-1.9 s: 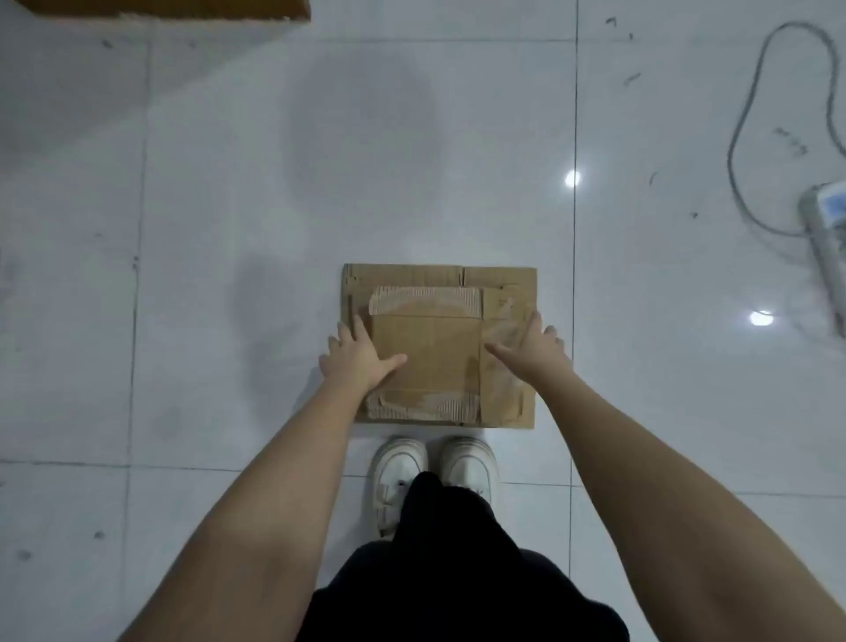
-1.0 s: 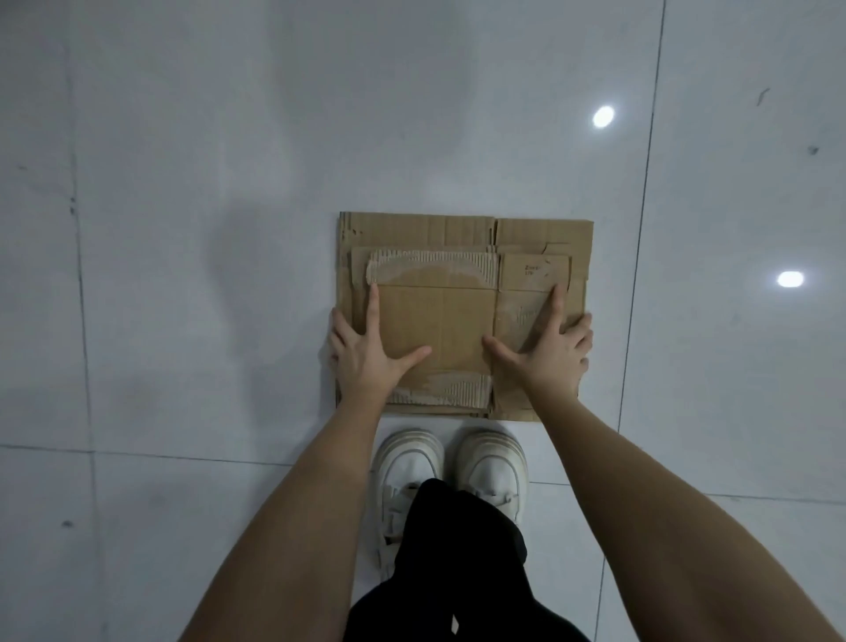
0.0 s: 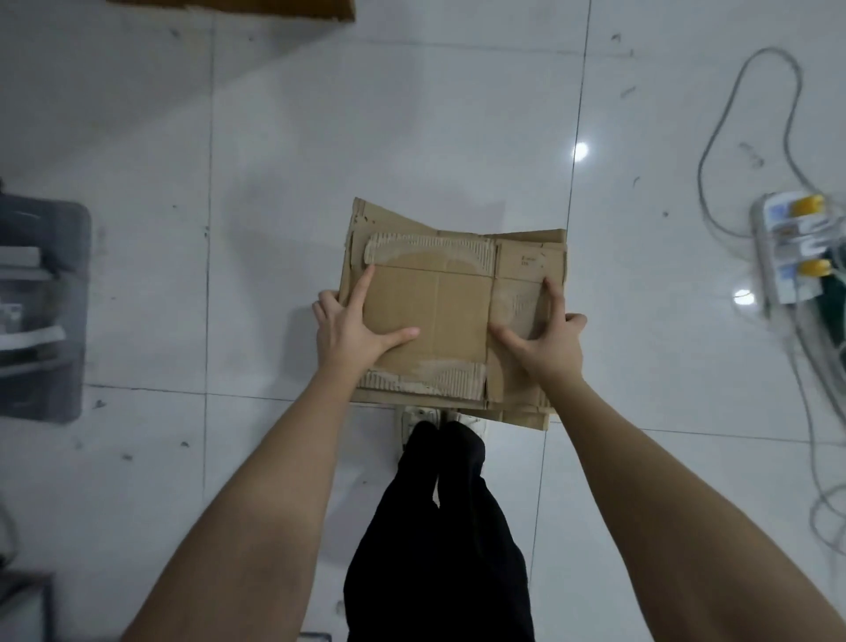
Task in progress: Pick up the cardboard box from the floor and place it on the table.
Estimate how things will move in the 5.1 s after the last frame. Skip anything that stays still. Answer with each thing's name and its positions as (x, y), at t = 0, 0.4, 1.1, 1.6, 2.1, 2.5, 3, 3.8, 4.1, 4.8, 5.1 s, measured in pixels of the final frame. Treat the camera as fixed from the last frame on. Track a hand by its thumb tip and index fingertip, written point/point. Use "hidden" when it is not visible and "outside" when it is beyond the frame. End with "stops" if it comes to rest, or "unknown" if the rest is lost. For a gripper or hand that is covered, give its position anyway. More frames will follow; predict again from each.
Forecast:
small brown cardboard box: (452, 320) (487, 238) hidden hidden hidden hidden hidden hidden hidden hidden hidden
stack of flattened cardboard boxes: (452, 320) (497, 244) hidden hidden hidden hidden hidden hidden hidden hidden hidden
left hand: (420, 329)/(369, 262) (383, 256)/(257, 90) unknown
right hand: (491, 322)/(549, 276) (603, 251)/(725, 135) unknown

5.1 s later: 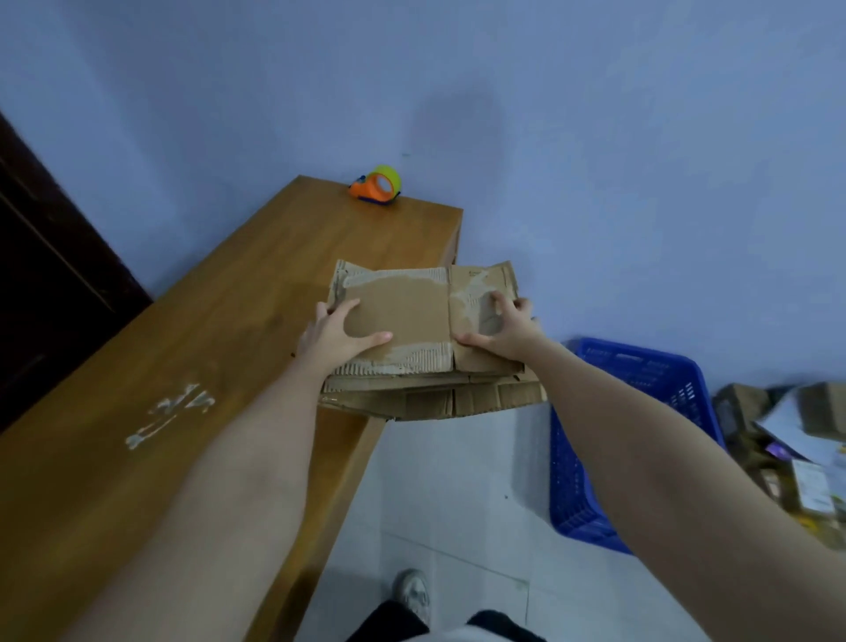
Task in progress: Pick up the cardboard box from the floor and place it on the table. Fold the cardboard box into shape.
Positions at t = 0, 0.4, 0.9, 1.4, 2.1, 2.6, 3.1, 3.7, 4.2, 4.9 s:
small brown cardboard box: (426, 320) (399, 295) (270, 288) (167, 477) (202, 540) (200, 532) (187, 529) (233, 391) (381, 289) (426, 239)
stack of flattened cardboard boxes: (430, 344) (409, 322) (286, 314) (190, 500) (221, 546) (203, 541) stops
left hand: (392, 332)/(359, 301) (368, 308)/(336, 285) (249, 310)/(194, 308) (148, 519)/(48, 569) (180, 607)/outside (168, 584)/outside (166, 563)/(60, 638) (208, 411)/(126, 432) (364, 294)/(314, 285) (414, 241)/(371, 235)
right hand: (455, 334)/(490, 296) (424, 305)/(455, 270) (305, 285)/(312, 239) (214, 453)/(200, 392) (247, 512)/(230, 444) (233, 501)/(212, 443) (216, 512)/(201, 445) (254, 386)/(260, 326) (399, 293)/(414, 248) (441, 240)/(453, 212)

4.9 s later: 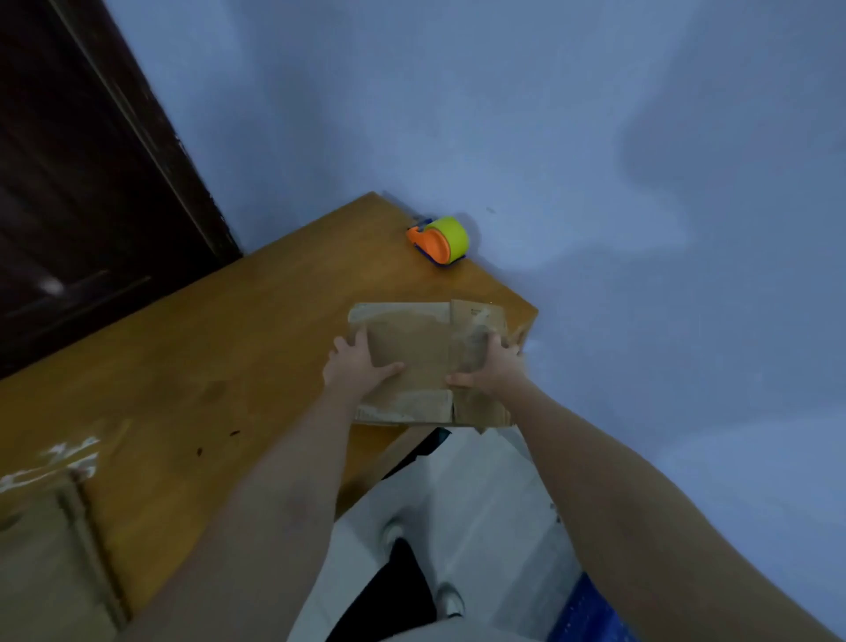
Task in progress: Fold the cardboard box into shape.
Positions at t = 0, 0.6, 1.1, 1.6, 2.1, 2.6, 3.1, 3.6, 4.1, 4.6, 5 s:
small brown cardboard box: (430, 363) (397, 297) (346, 320) (326, 330) (315, 308) (318, 290) (322, 294) stops
left hand: (406, 363)/(363, 327) (378, 295)/(333, 276) (328, 330)/(270, 328) (308, 344)/(232, 351) (315, 317)/(227, 316) (319, 308)/(258, 312) (315, 309)/(259, 300) (321, 309)/(267, 301) (257, 312)/(247, 306) (274, 301)/(255, 278) (291, 304)/(253, 267)
right hand: (443, 379)/(493, 333) (411, 300)/(448, 263) (367, 317)/(381, 272) (353, 328)/(355, 269) (337, 303)/(346, 245) (348, 304)/(344, 247) (363, 265)/(349, 258) (371, 223)/(359, 260) (372, 242)/(363, 245) (353, 251)/(337, 231) (343, 260)/(327, 224)

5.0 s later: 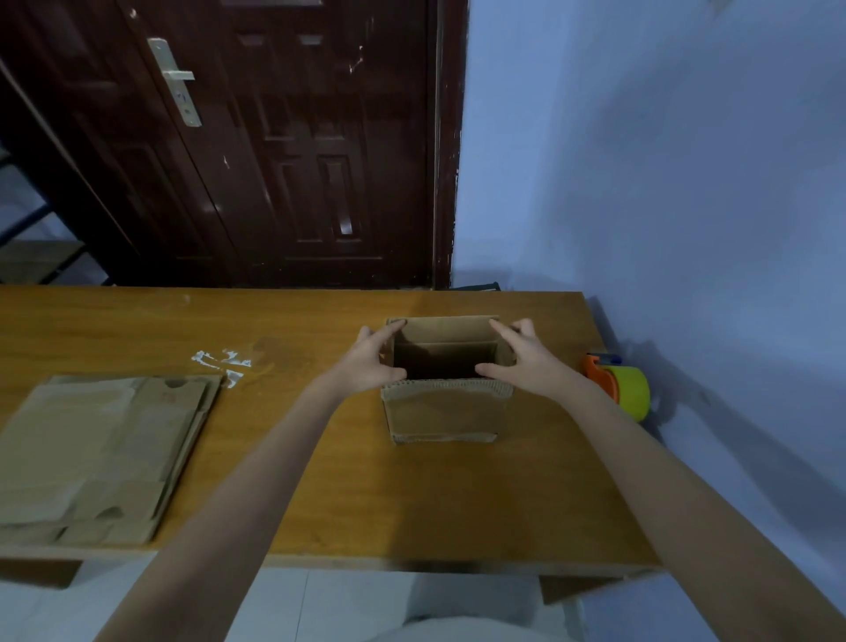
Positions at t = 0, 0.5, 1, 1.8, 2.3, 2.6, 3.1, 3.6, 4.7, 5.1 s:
left hand: (406, 370)/(402, 319) (390, 356)/(365, 318) (392, 358)/(378, 342) (396, 380)/(376, 351) (397, 371)/(374, 337) (400, 373)/(379, 322) (400, 366)/(403, 339) (397, 361)/(398, 346) (398, 351)/(379, 356) (399, 352)/(381, 333)
right hand: (475, 361)/(488, 316) (503, 360)/(498, 342) (491, 362)/(500, 345) (492, 392)/(499, 345) (485, 383)/(505, 329) (485, 382)/(499, 318) (487, 377)/(491, 341) (490, 348)/(497, 345) (480, 355)/(491, 345) (485, 357)/(493, 337)

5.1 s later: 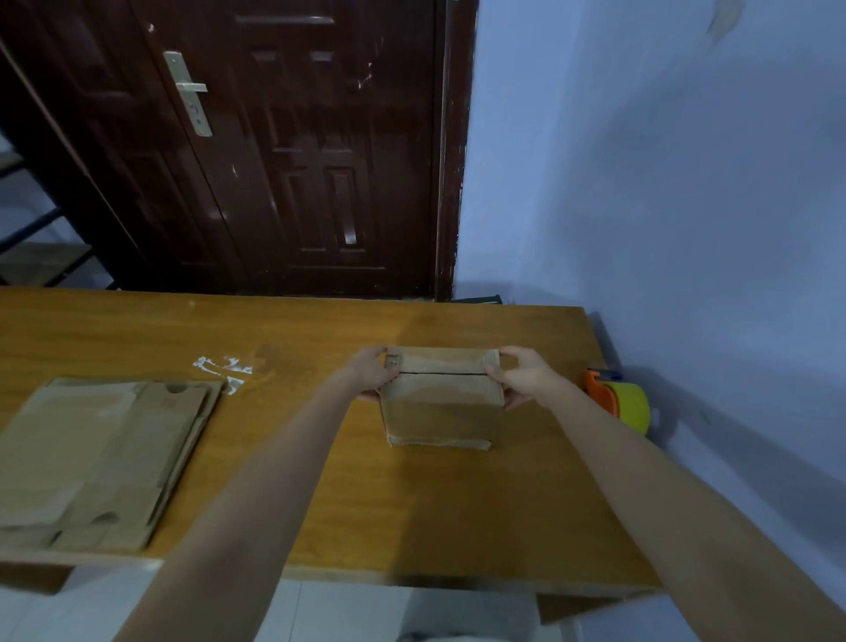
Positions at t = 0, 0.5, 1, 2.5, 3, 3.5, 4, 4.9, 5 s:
small brown cardboard box: (442, 394) (442, 384) (445, 382) (449, 399) (444, 442) (444, 456) (442, 454) (447, 457) (448, 458)
left hand: (400, 364)/(382, 345) (395, 375)/(378, 349) (387, 378)/(384, 341) (407, 433)/(388, 403) (406, 497)/(388, 468) (367, 446)/(387, 463) (383, 440)/(379, 431) (390, 453)/(395, 442) (389, 451)/(396, 450)
right hand: (485, 371)/(493, 351) (483, 377)/(493, 346) (486, 343)/(507, 339) (473, 443)/(500, 415) (466, 503)/(493, 443) (507, 440)/(503, 446) (493, 444)/(491, 449) (497, 454)/(493, 436) (502, 444)/(493, 440)

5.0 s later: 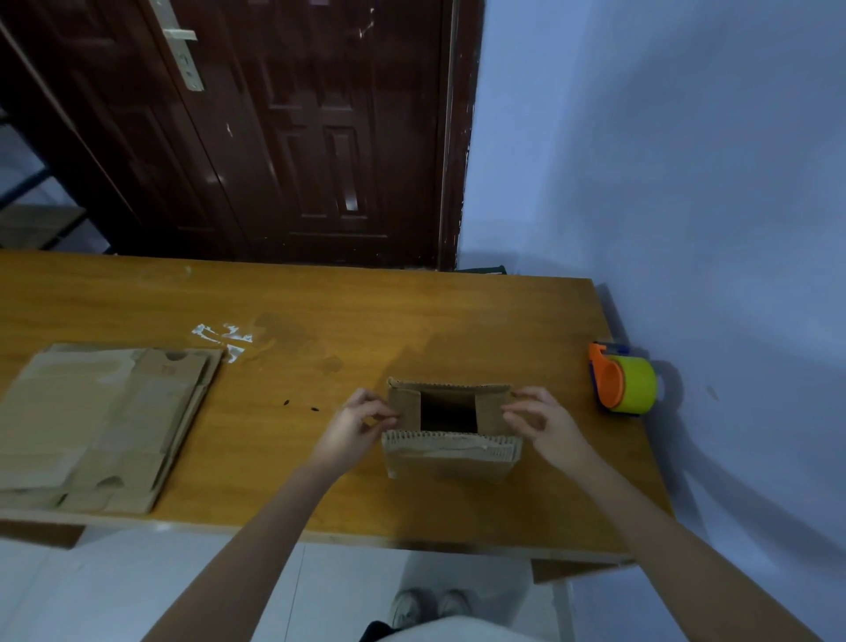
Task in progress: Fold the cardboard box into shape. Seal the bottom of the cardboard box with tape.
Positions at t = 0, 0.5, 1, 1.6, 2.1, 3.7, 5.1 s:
small brown cardboard box: (451, 429) (451, 429) (450, 429) (451, 412) (453, 394) (459, 388) (466, 380)
orange tape dispenser with yellow-green tape: (624, 380) (624, 380) (624, 380) (624, 380) (624, 380) (623, 379) (499, 321)
left hand: (392, 421)/(398, 420) (399, 442)/(406, 414) (402, 429)/(402, 368) (398, 408)/(399, 400) (413, 411)/(415, 381) (414, 400)/(419, 362) (423, 380)/(403, 335)
right hand: (505, 416)/(497, 412) (506, 451)/(497, 408) (503, 446)/(510, 372) (482, 430)/(495, 376) (488, 410)/(490, 365) (594, 410)/(624, 399) (522, 360)/(516, 326)

